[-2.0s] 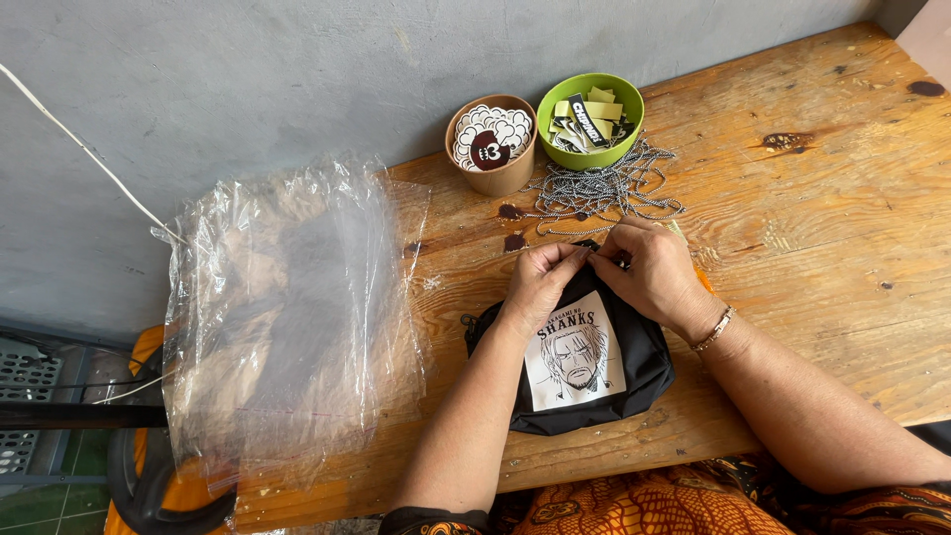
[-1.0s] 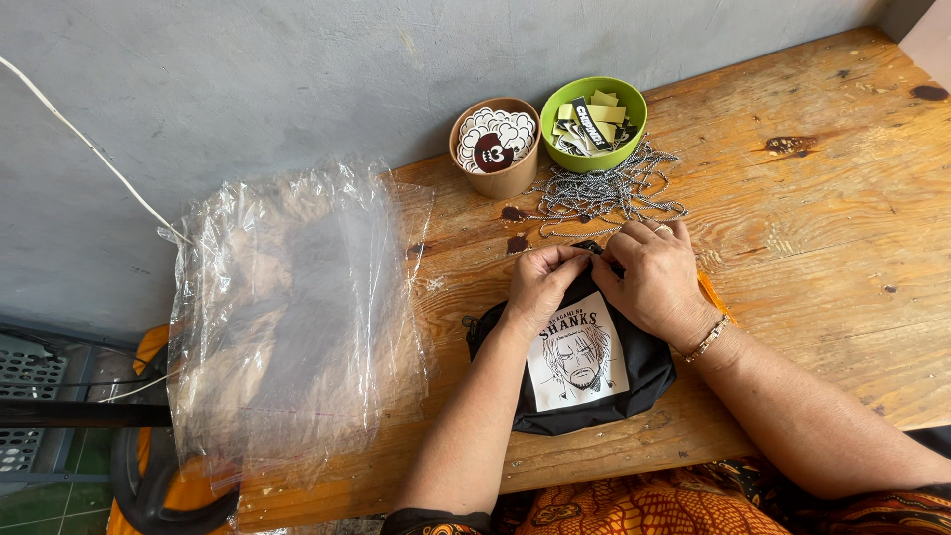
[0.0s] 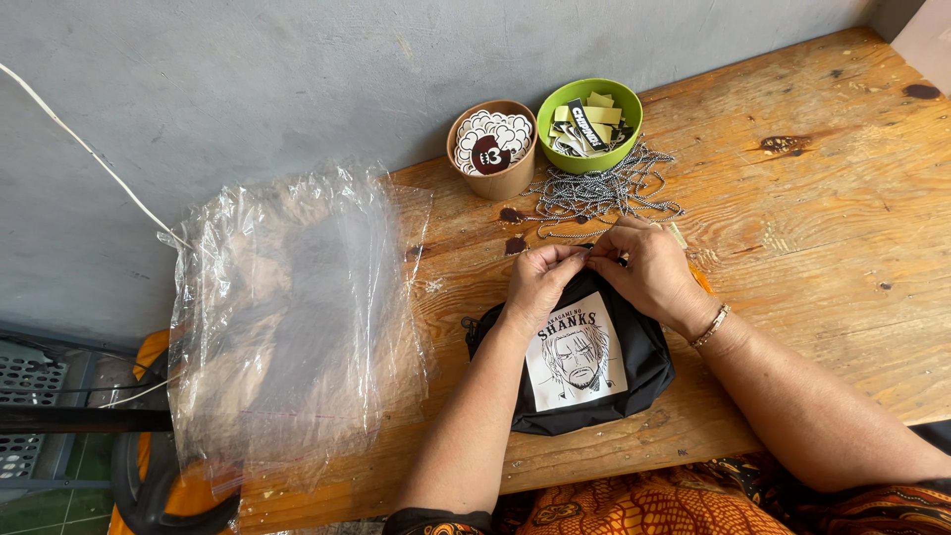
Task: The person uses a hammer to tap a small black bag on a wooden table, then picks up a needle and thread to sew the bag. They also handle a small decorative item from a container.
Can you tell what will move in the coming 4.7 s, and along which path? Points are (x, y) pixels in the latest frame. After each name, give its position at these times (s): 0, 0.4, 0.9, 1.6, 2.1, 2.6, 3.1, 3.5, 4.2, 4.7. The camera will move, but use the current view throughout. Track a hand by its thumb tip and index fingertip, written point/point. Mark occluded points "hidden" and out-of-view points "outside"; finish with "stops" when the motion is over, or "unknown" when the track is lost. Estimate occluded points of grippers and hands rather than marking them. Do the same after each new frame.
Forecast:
black pouch with white portrait patch: (571, 346) (569, 346) (571, 339) (570, 341) (557, 338) (559, 337) (561, 339) (566, 341) (565, 344) (567, 313)
left hand: (591, 255)/(593, 247) (592, 252)/(592, 248) (591, 254)/(590, 231) (591, 281)/(580, 273) (581, 273)/(573, 273) (590, 277)/(561, 274) (589, 280)/(559, 286) (594, 282)/(561, 284) (566, 278)/(558, 268) (573, 278)/(567, 245)
right hand: (594, 261)/(597, 259) (597, 263)/(608, 261) (608, 254)/(617, 252) (609, 254)/(617, 252) (600, 251)/(597, 242) (606, 269)/(606, 257) (607, 271)/(590, 246) (598, 272)/(594, 271) (587, 271)/(597, 280) (589, 249)/(597, 227)

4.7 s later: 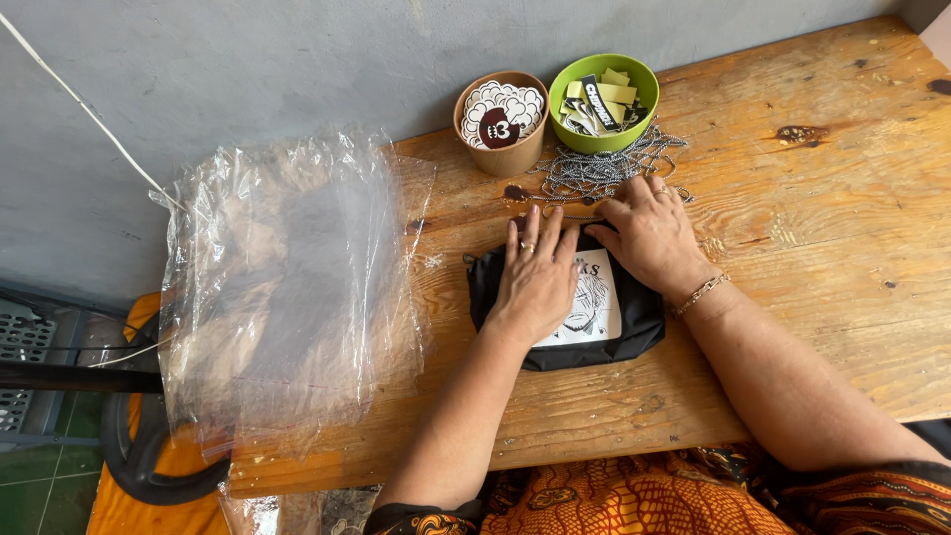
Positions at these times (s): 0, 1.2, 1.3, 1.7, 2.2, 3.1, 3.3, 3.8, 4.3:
left hand: (576, 261)/(572, 227) (588, 279)/(565, 235) (590, 287)/(562, 240) (596, 267)/(564, 231) (569, 268)/(566, 243) (580, 276)/(575, 255) (581, 277)/(574, 247) (586, 300)/(572, 242) (594, 294)/(571, 237)
right hand: (594, 232)/(603, 211) (579, 266)/(577, 233) (604, 239)/(590, 218) (603, 222)/(598, 210) (575, 236)/(580, 242) (572, 245)/(577, 227) (565, 265)/(581, 226) (553, 295)/(579, 238) (548, 304)/(580, 238)

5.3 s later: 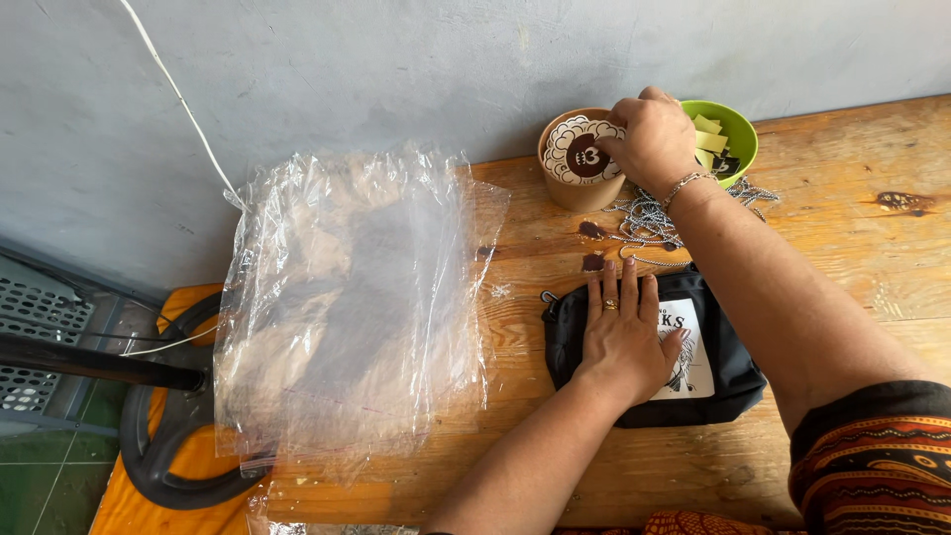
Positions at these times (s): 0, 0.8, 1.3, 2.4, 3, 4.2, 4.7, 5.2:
black pouch with white portrait patch: (652, 348) (655, 346) (663, 365) stops
brown and white skull-and-crossbones tag: (587, 155) (662, 227) (669, 329) (646, 335) (653, 326) (675, 322) (694, 327) (675, 310)
short metal ball chain: hidden hidden hidden (667, 263) (694, 255) (679, 284) (690, 292) (668, 287)
left hand: (681, 330)/(648, 274) (687, 327)/(646, 270) (663, 291)/(663, 274) (639, 306)/(640, 298) (635, 297)/(645, 289) (662, 287)/(653, 305) (691, 306)/(683, 303) (658, 295)/(653, 283)
right hand: (597, 142)/(615, 124) (687, 191)/(684, 188) (649, 297)/(642, 287) (685, 268)/(682, 262) (702, 267)/(700, 263) (691, 294)/(683, 292) (696, 261)/(689, 261) (694, 292)/(684, 286)

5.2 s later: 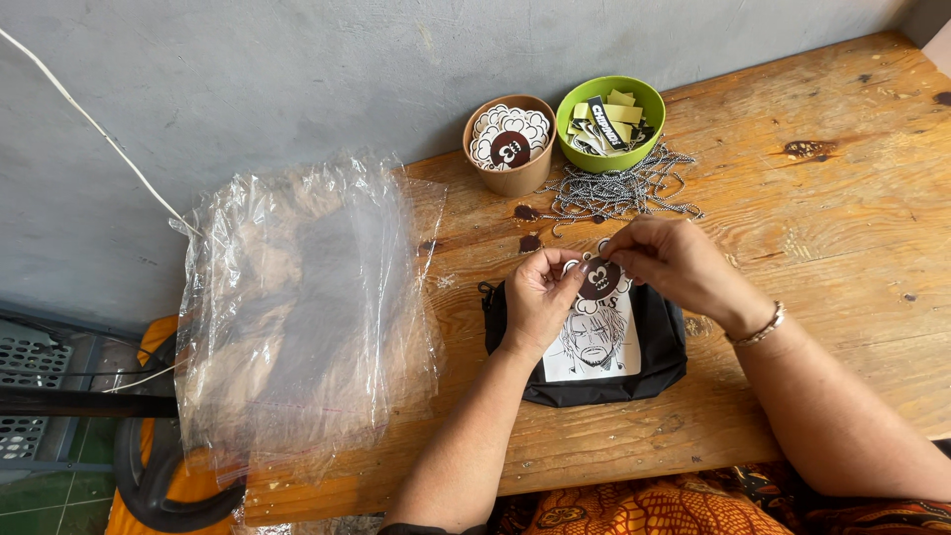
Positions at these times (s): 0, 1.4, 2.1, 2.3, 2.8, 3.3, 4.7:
right hand: (614, 259)/(604, 254) (606, 262)/(598, 258) (602, 271)/(597, 255) (594, 275)/(590, 264) (602, 263)/(603, 261) (603, 256)/(602, 244) (599, 254)/(596, 249)

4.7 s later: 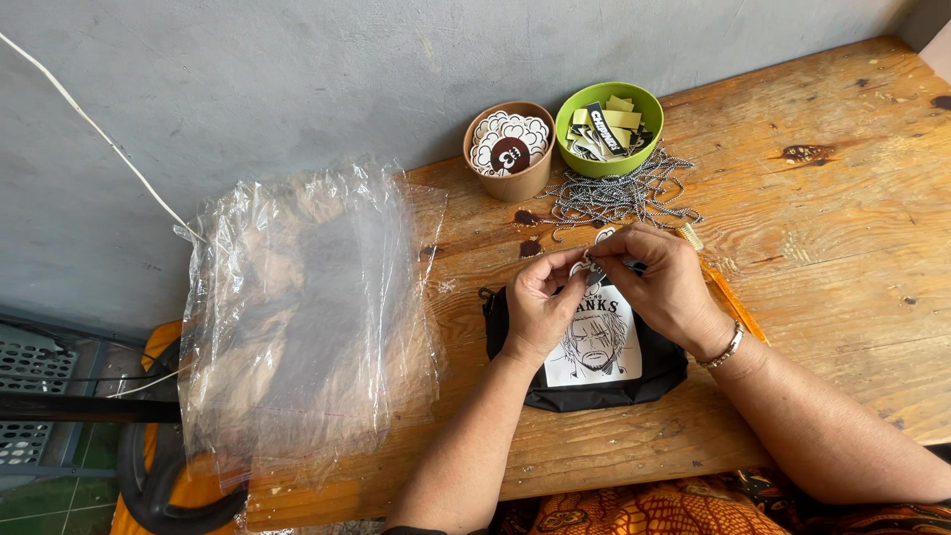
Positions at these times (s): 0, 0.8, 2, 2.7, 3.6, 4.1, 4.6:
brown and white skull-and-crossbones tag: (593, 266) (593, 272) (595, 288) (593, 291) (591, 289) (593, 282) (592, 278)
left hand: (594, 274)/(589, 250) (594, 273)/(588, 260) (586, 271)/(586, 266) (583, 269)/(590, 273) (582, 267)/(581, 261) (594, 274)/(590, 258) (587, 272)/(587, 254)

